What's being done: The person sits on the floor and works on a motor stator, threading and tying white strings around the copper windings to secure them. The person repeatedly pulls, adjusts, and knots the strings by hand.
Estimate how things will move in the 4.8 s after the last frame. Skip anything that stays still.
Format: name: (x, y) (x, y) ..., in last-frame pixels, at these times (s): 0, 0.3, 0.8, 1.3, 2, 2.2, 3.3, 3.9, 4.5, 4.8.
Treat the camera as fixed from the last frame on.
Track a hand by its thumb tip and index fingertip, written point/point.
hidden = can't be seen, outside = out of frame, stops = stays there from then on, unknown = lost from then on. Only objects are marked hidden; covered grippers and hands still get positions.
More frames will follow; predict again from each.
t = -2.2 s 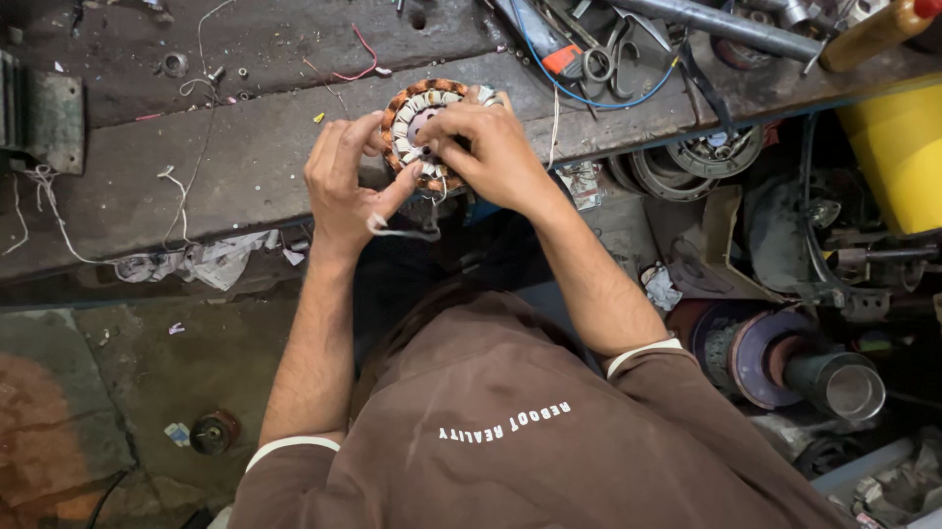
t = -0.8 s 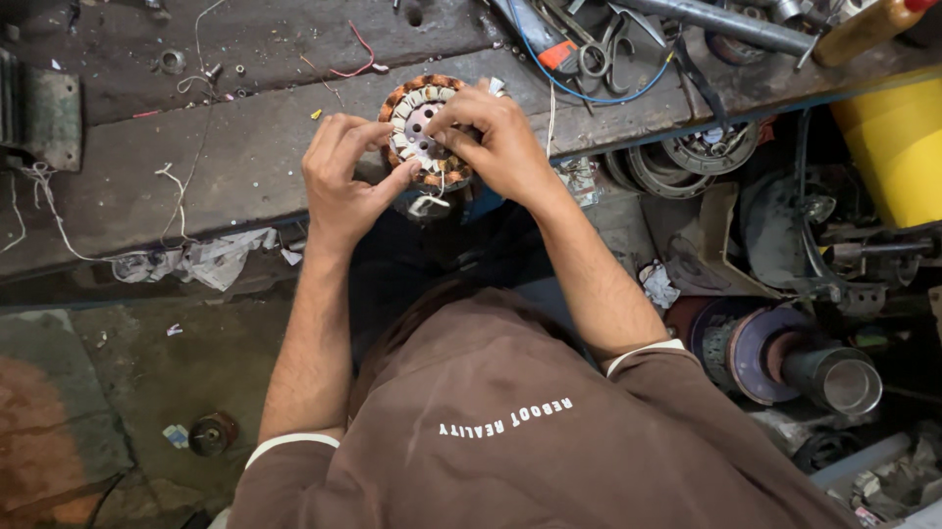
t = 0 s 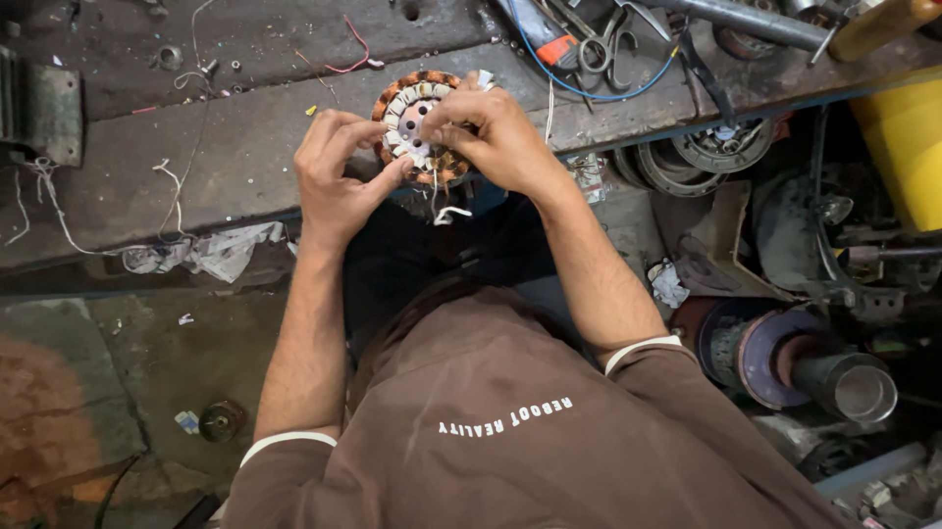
white binding string: (442, 209) (425, 212) (420, 212) (427, 199) (418, 214) (417, 214) (412, 217) (470, 204) (444, 176) (456, 242)
left hand: (410, 159)/(382, 126) (409, 159)/(382, 128) (418, 164)/(387, 127) (445, 191)/(413, 143) (422, 186)/(415, 182) (417, 183)/(405, 177) stops
right hand: (435, 134)/(426, 126) (434, 135)/(423, 131) (430, 144)/(423, 136) (430, 131)/(423, 123) (432, 130)/(423, 125) (433, 127)/(424, 122) (421, 128)/(414, 123) (427, 148)/(422, 139) (445, 151)/(432, 107) (457, 167)/(461, 154)

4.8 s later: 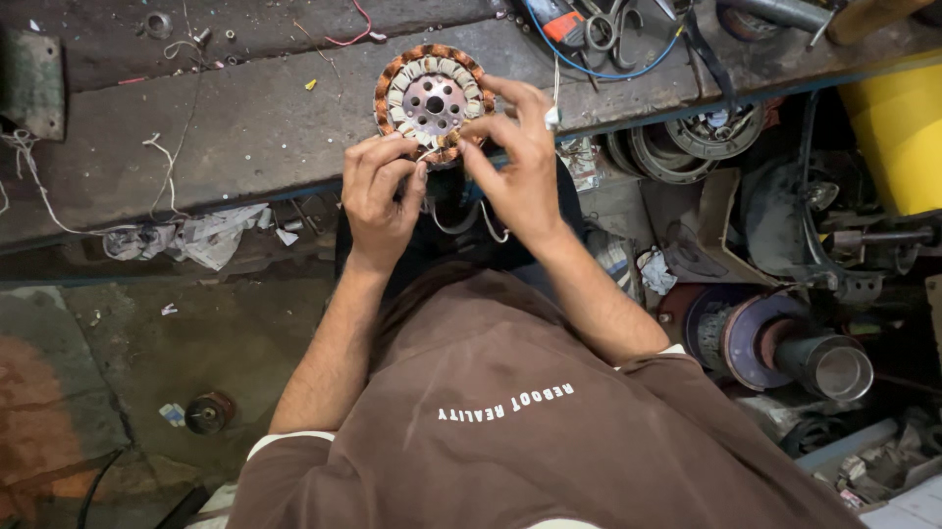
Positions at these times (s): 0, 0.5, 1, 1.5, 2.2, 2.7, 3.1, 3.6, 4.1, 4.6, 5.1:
white binding string: (464, 223) (455, 237) (452, 238) (445, 242) (449, 165) (460, 133) (418, 145) (426, 165) (430, 163) (425, 167) (438, 158)
left hand: (423, 161)/(412, 163) (433, 167)/(424, 141) (433, 161)/(427, 151) (436, 165)/(429, 146) (432, 160)/(425, 141) (434, 150)/(425, 142) (443, 199)/(436, 197) (438, 217)/(438, 220) (455, 232)/(452, 229) (392, 195)/(392, 189) (434, 170)/(427, 172)
right hand: (466, 149)/(471, 136) (465, 153)/(483, 118) (466, 159)/(474, 121) (465, 145)/(448, 129) (442, 104)/(431, 91) (435, 96)/(425, 85) (457, 135)/(451, 123) (482, 173)/(489, 157) (444, 177)/(449, 168) (438, 177)/(436, 170) (450, 195)/(463, 199)

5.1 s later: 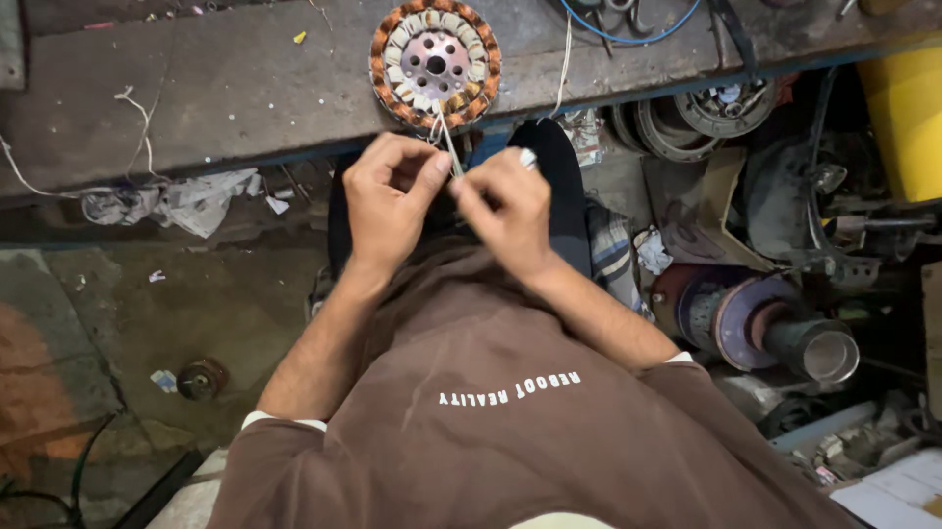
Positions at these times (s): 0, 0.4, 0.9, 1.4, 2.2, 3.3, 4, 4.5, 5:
white binding string: (447, 144) (443, 142) (468, 170) (477, 171) (463, 192) (447, 248) (467, 216) (471, 203) (471, 187)
left hand: (444, 158)/(435, 159) (433, 161)/(427, 153) (398, 95)/(393, 67) (391, 36)/outside (394, 119)/outside (345, 341)/(296, 155) (390, 386)/(472, 296) (383, 365)/(456, 320) (342, 329)/(404, 308)
right hand: (459, 184)/(473, 189) (460, 155)/(461, 149) (470, 166)/(467, 179) (517, 206)/(514, 217) (479, 229)/(480, 207) (481, 258)/(508, 246) (480, 252)/(501, 242) (499, 211)/(511, 201) (503, 194)/(517, 183)

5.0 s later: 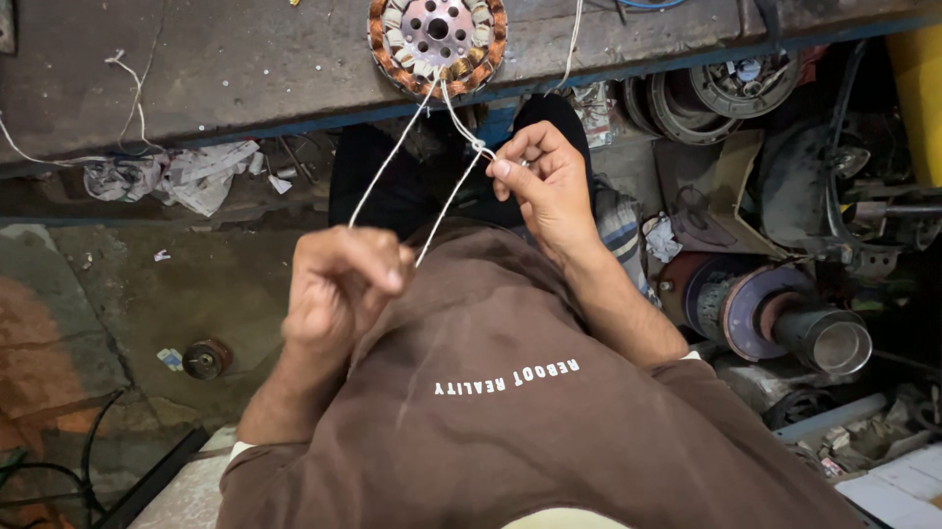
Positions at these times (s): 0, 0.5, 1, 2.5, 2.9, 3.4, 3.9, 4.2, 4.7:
white binding string: (464, 154) (454, 149) (452, 149) (503, 158) (476, 198) (431, 189) (489, 139) (506, 130) (588, 155)
left hand: (320, 304)/(390, 282) (454, 184)/(461, 182) (447, 183)/(455, 181) (481, 208)/(477, 204) (445, 227)/(422, 235) (385, 276)/(387, 266) outside outside outside
right hand: (499, 164)/(514, 151) (463, 201)/(464, 193) (464, 181)/(463, 173) (548, 178)/(541, 153) (537, 132)/(524, 121) (436, 120)/(431, 109) (527, 183)/(531, 210) (573, 211)/(585, 234) (704, 278)/(677, 272)

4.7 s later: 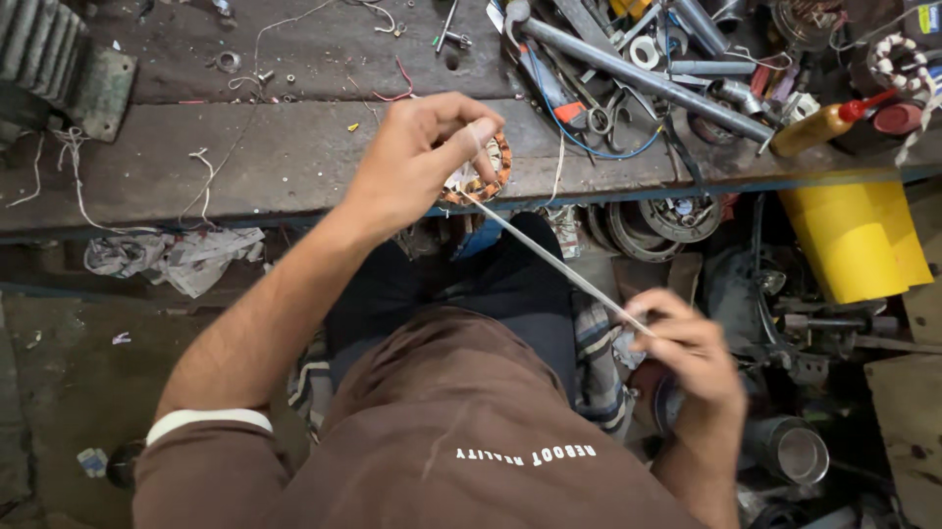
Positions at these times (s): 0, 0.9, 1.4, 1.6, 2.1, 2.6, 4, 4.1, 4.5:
white binding string: (552, 260) (705, 300) (680, 328) (607, 354) (497, 231) (503, 231) (481, 244) (484, 247) (468, 254)
left hand: (491, 130)/(503, 128) (459, 146)/(473, 111) (463, 188)/(481, 171) (468, 194)/(470, 181) (463, 182)/(458, 168) (464, 207)/(467, 172) (481, 180)/(477, 169) (482, 177)/(478, 167) (486, 186)/(476, 171)
right hand: (652, 350)/(631, 349) (805, 433)/(776, 411) (729, 347)/(725, 336) (782, 322)/(780, 310) (522, 288)/(524, 264) (471, 241)/(466, 214) (479, 288)/(473, 275) (482, 287)/(478, 275) (468, 275)/(469, 260)

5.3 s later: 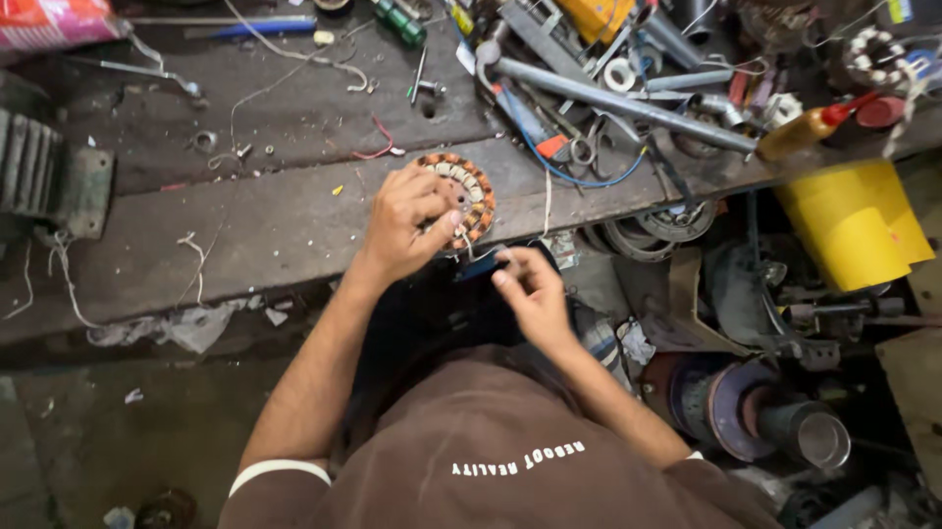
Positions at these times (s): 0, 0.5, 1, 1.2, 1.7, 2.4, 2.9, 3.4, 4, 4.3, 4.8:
white binding string: (478, 256) (471, 270) (495, 269) (469, 281) (471, 272) (476, 272) (479, 273) (509, 292) (481, 302) (487, 272) (450, 277)
left hand: (459, 217)/(450, 214) (465, 223)/(455, 219) (465, 229)/(450, 229) (465, 228)/(455, 223) (463, 233)/(452, 230) (450, 253)/(449, 236) (469, 292)/(473, 266) (468, 277)/(466, 278) (510, 312)/(508, 276) (426, 260)/(425, 280) (525, 333)/(513, 296)
right hand: (496, 277)/(498, 262) (487, 276)/(481, 284) (517, 306)/(507, 313) (509, 313)/(507, 331) (512, 295)/(509, 317) (516, 306)/(514, 326) (503, 301)/(507, 309) (562, 341)/(561, 333) (504, 294)/(504, 291) (547, 295)/(544, 295) (505, 330)/(493, 316)

